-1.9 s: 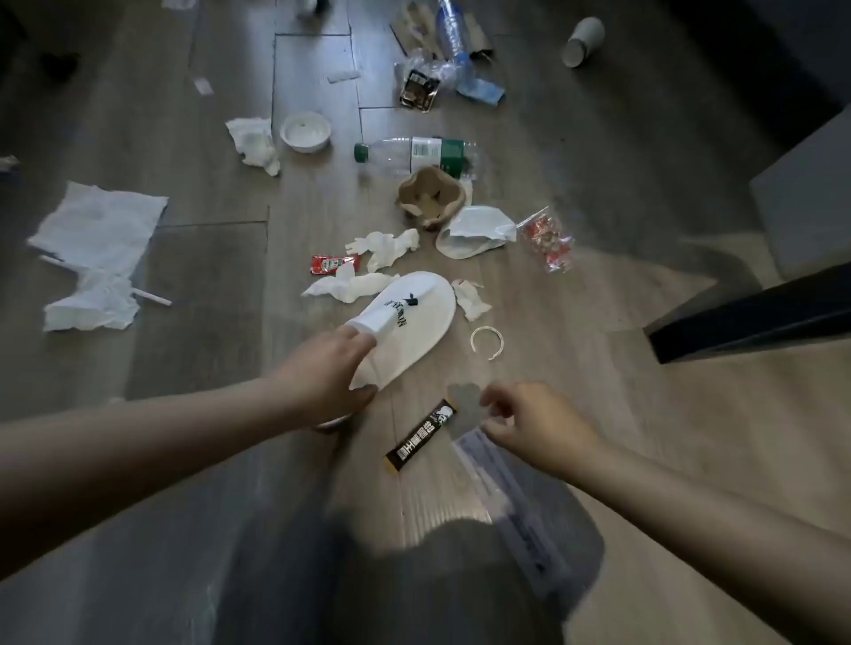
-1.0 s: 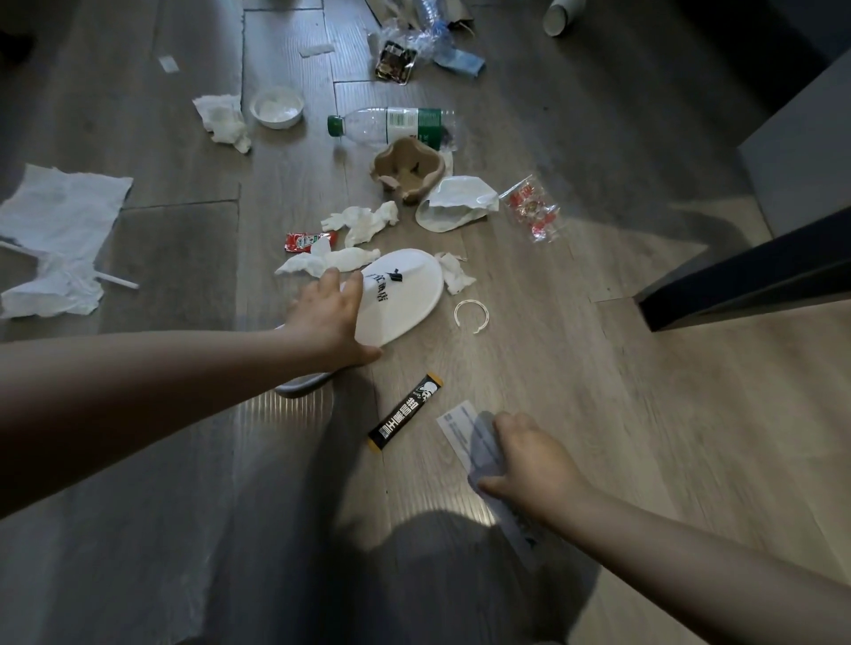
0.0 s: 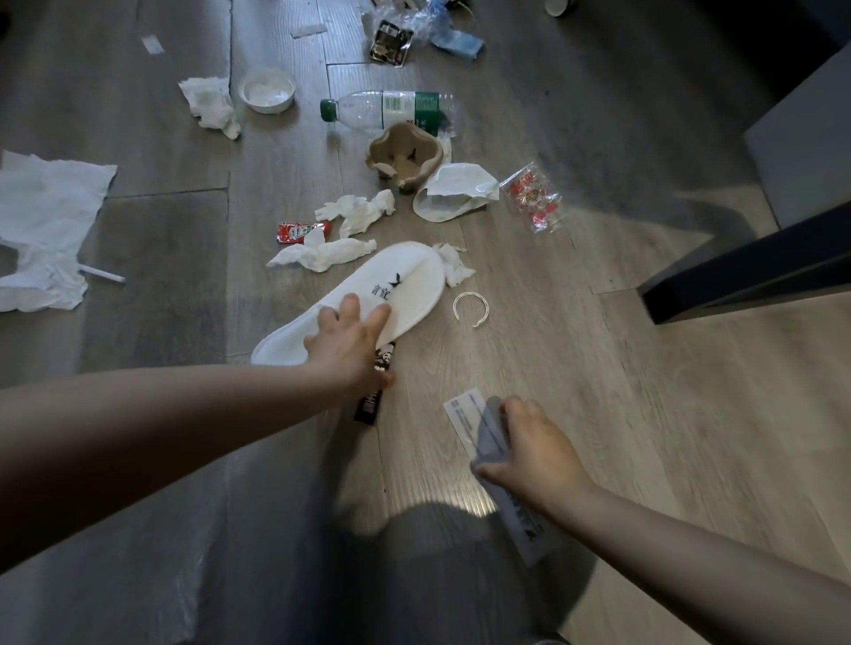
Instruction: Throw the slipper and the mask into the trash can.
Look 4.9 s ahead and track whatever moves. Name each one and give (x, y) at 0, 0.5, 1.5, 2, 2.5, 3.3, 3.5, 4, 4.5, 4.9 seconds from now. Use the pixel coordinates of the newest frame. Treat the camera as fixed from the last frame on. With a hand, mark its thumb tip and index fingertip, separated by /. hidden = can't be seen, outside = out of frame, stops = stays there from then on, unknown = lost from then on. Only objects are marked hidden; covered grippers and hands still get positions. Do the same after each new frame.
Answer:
white disposable slipper: (356, 306) (351, 303) (297, 296) (288, 306) (300, 293) (319, 301) (315, 303) (303, 302) stops
black sachet with orange ends: (375, 384) (359, 369) (294, 315) (282, 325) (292, 311) (311, 318) (307, 320) (294, 319) (301, 317) (301, 320)
long white printed wrapper: (499, 475) (499, 475) (493, 467) (479, 341) (473, 325) (476, 331) (473, 323) (476, 309) (481, 304) (482, 304)
white plastic ring: (471, 310) (471, 310) (471, 310) (471, 310) (471, 310) hidden hidden hidden hidden (460, 287)
white face mask: (455, 190) (455, 190) (455, 190) (455, 190) (455, 190) (482, 241) (482, 248) (478, 249) stops
left hand: (395, 373)/(385, 308) (381, 365)/(355, 294) (303, 302)/(303, 283) (295, 306)/(293, 286) (301, 295)/(313, 257) (317, 301)/(331, 274) (315, 304)/(328, 280) (302, 303)/(314, 274) (308, 304)/(324, 270) (309, 304)/(321, 273)
right hand: (473, 460)/(494, 410) (480, 456)/(496, 407) (477, 452)/(481, 416) (465, 323)/(460, 305) (467, 243)/(492, 176) (453, 319)/(477, 261) (453, 317)/(477, 276) (472, 292)/(483, 288) (458, 287)/(480, 283) (465, 280)/(483, 285)

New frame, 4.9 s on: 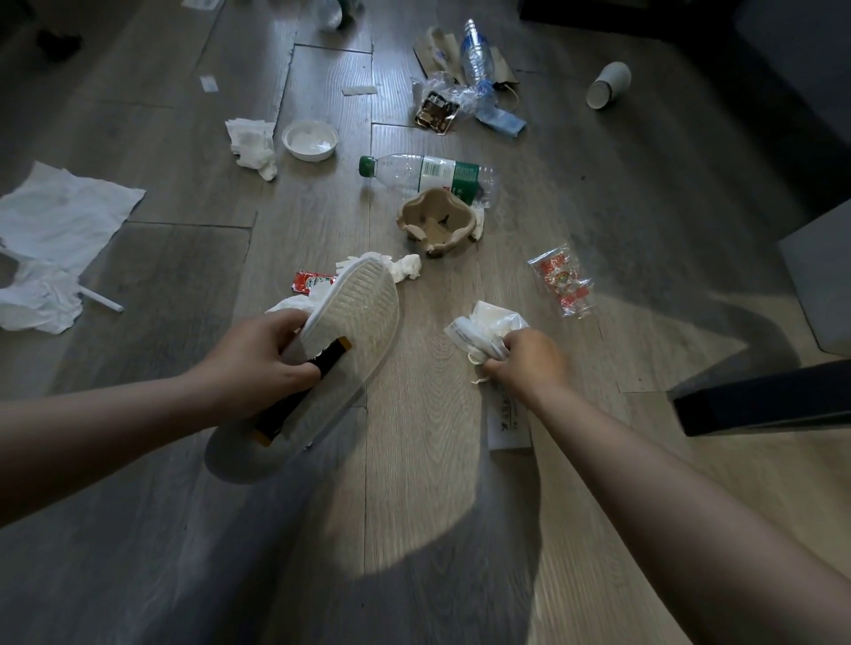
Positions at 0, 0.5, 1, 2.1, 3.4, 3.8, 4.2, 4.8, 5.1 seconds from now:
white disposable slipper: (312, 368) (303, 363) (361, 292) hidden hidden hidden hidden hidden hidden
black sachet with orange ends: (302, 390) (288, 387) (332, 316) hidden hidden hidden hidden hidden hidden
long white printed wrapper: (500, 388) (502, 393) (553, 384) hidden hidden hidden hidden hidden hidden
white plastic ring: (477, 364) (485, 362) (530, 343) hidden hidden hidden hidden hidden hidden
white face mask: (496, 326) (508, 328) (575, 279) hidden hidden hidden hidden hidden hidden
left hand: (313, 371)/(333, 338) (300, 368)/(324, 321) (339, 292)/(366, 225) unknown
right hand: (485, 359)/(503, 366) (497, 362)/(508, 377) (549, 339)/(557, 356) unknown

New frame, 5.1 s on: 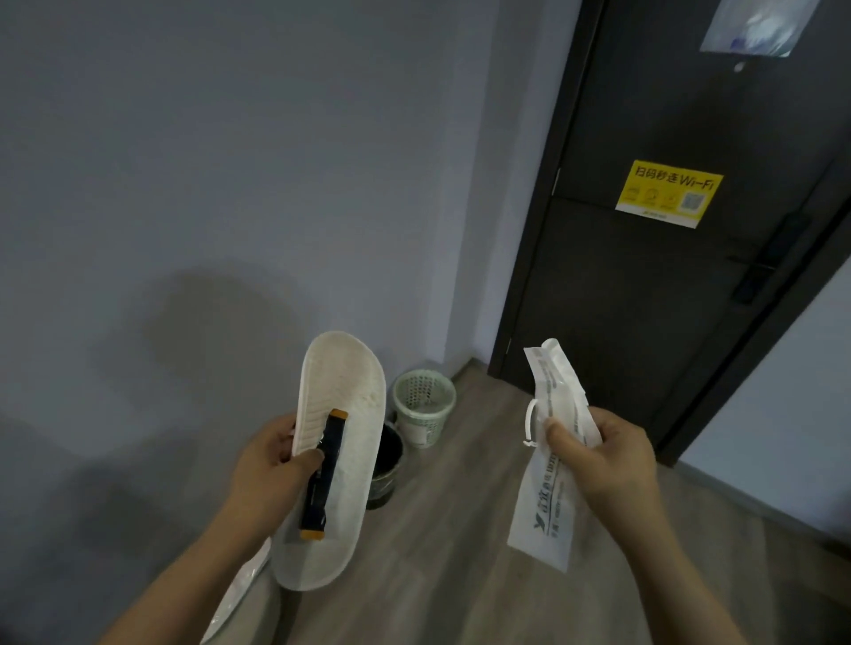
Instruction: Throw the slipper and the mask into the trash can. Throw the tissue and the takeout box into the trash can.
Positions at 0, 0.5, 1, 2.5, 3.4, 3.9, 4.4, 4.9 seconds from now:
white disposable slipper: (331, 459) (355, 398) (353, 359) (364, 468) (362, 438) stops
black sachet with orange ends: (323, 475) (361, 385) (356, 338) (367, 449) hidden hidden hidden hidden
long white printed wrapper: (549, 461) (505, 359) (448, 314) (411, 421) (381, 453) (366, 435) (366, 375) hidden
white plastic ring: (531, 423) (492, 343) (439, 306) (400, 418) (373, 456) hidden hidden hidden
white face mask: (566, 383) (511, 319) (451, 289) (402, 406) (371, 441) (369, 433) hidden hidden
left hand: (313, 460)/(320, 421) (354, 377)/(358, 353) (351, 332)/(354, 319) (362, 441)/(356, 446) (346, 461)/(343, 462) (338, 449)/(334, 450) (332, 382)/(327, 384) (341, 287)/(325, 284)
right hand: (543, 423)/(553, 421) (501, 342)/(500, 343) (446, 306)/(447, 308) (406, 416)/(411, 414) (373, 444)/(378, 442) (379, 435)/(377, 432) (367, 363)/(362, 363) (361, 256)/(346, 255)

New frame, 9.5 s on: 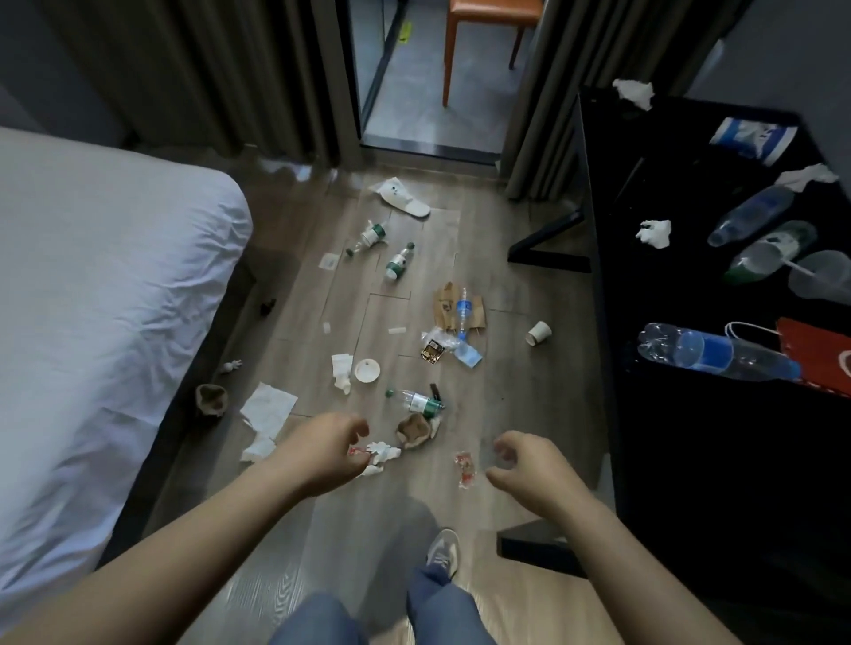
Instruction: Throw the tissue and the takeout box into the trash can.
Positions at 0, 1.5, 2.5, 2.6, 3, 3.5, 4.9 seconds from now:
clear wrapper with red print: (464, 468) (464, 468) (464, 468) (464, 468) (459, 469) (449, 461) (423, 431)
left hand: (373, 446)/(369, 430) (365, 468)/(361, 450) (372, 477)/(377, 443) (375, 476)/(380, 446) (376, 472)/(380, 438) (381, 470)/(386, 433) (372, 456)/(377, 440)
right hand: (485, 466)/(490, 446) (407, 465)/(405, 454) (440, 465)/(443, 446) (443, 465)/(448, 444) (445, 473)/(455, 443) (437, 463)/(443, 437) (419, 433)/(421, 412)

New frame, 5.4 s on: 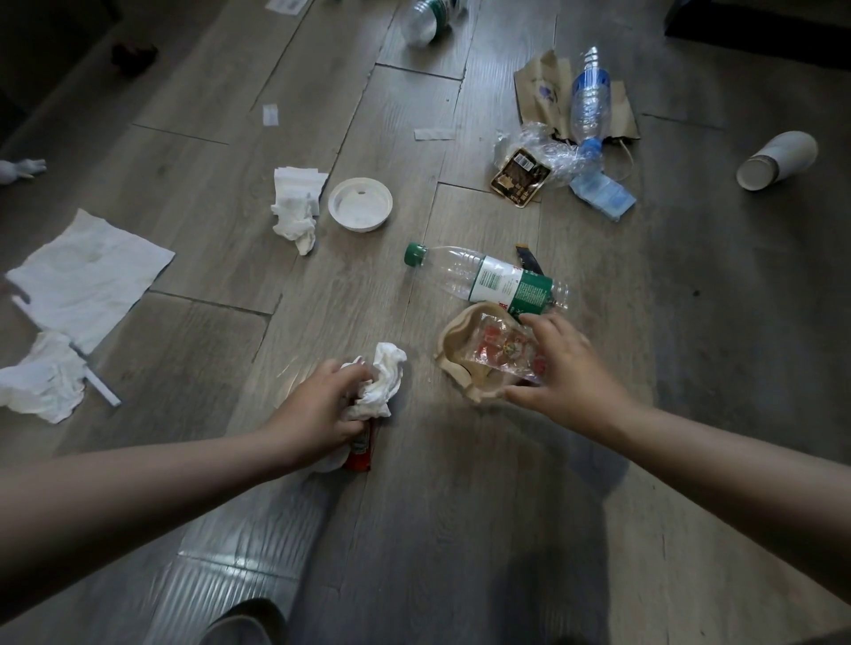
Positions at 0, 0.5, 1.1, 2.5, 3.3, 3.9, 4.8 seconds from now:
bunch of crumpled tissues with a red packet: (364, 404) (363, 400) (365, 401) (366, 393) (376, 315) hidden hidden
clear wrapper with red print: (505, 348) (478, 349) (485, 359) (495, 364) (580, 323) hidden hidden
brown pulp takeout cup holder: (484, 351) (478, 348) (483, 357) (488, 375) (553, 355) hidden hidden
left hand: (360, 419)/(375, 376) (358, 417)/(375, 372) (360, 417)/(377, 371) (360, 412)/(376, 369) (387, 343)/(377, 278) unknown
right hand: (499, 387)/(519, 309) (461, 399)/(488, 301) (469, 413)/(496, 306) (503, 369)/(510, 347) (578, 358)/(585, 340) unknown

